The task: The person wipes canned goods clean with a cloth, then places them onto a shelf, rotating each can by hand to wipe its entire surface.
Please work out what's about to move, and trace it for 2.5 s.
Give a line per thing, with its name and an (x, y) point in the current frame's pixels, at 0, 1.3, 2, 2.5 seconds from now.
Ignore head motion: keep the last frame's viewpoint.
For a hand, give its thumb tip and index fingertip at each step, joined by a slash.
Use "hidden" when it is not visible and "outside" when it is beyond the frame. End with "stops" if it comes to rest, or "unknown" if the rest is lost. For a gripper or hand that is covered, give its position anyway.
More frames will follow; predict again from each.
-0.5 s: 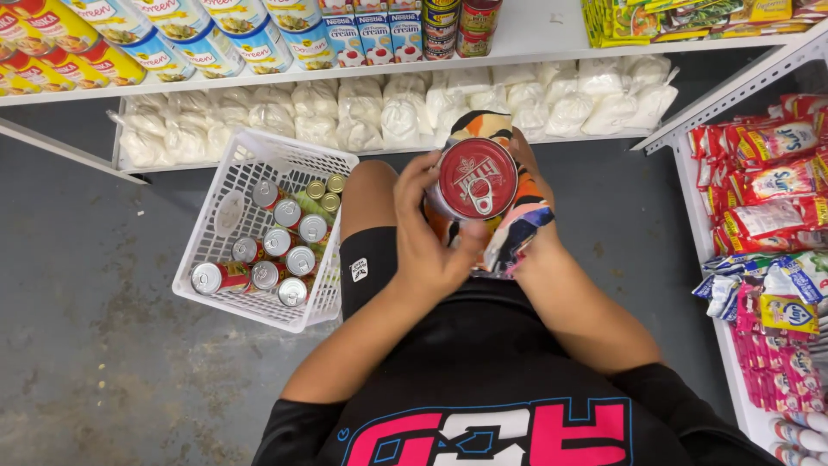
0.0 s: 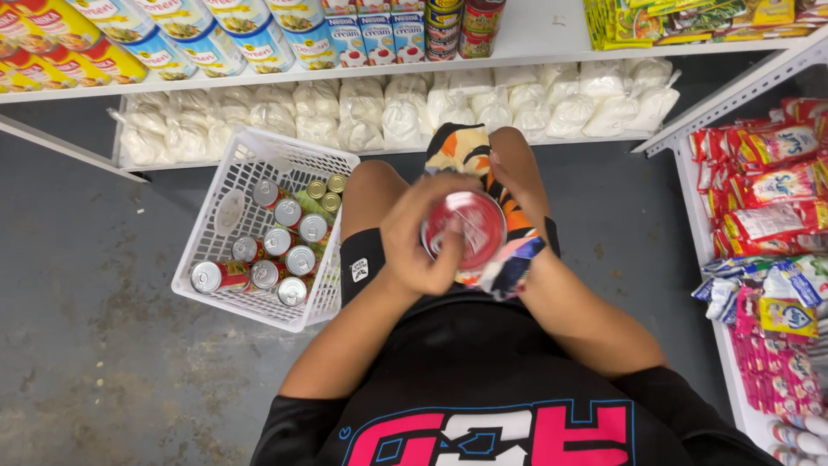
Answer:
red can with pull-tab lid: (464, 229) (411, 176) (433, 218) (422, 181)
multicolored patterned cloth: (505, 214) (437, 198) (480, 201) (473, 216)
left hand: (453, 216)/(461, 181) (414, 204)/(404, 159) (406, 211)/(408, 174) (474, 211)/(384, 151)
right hand: (491, 159)/(453, 173) (421, 254)/(410, 223) (493, 169)/(469, 153) (496, 159)/(479, 141)

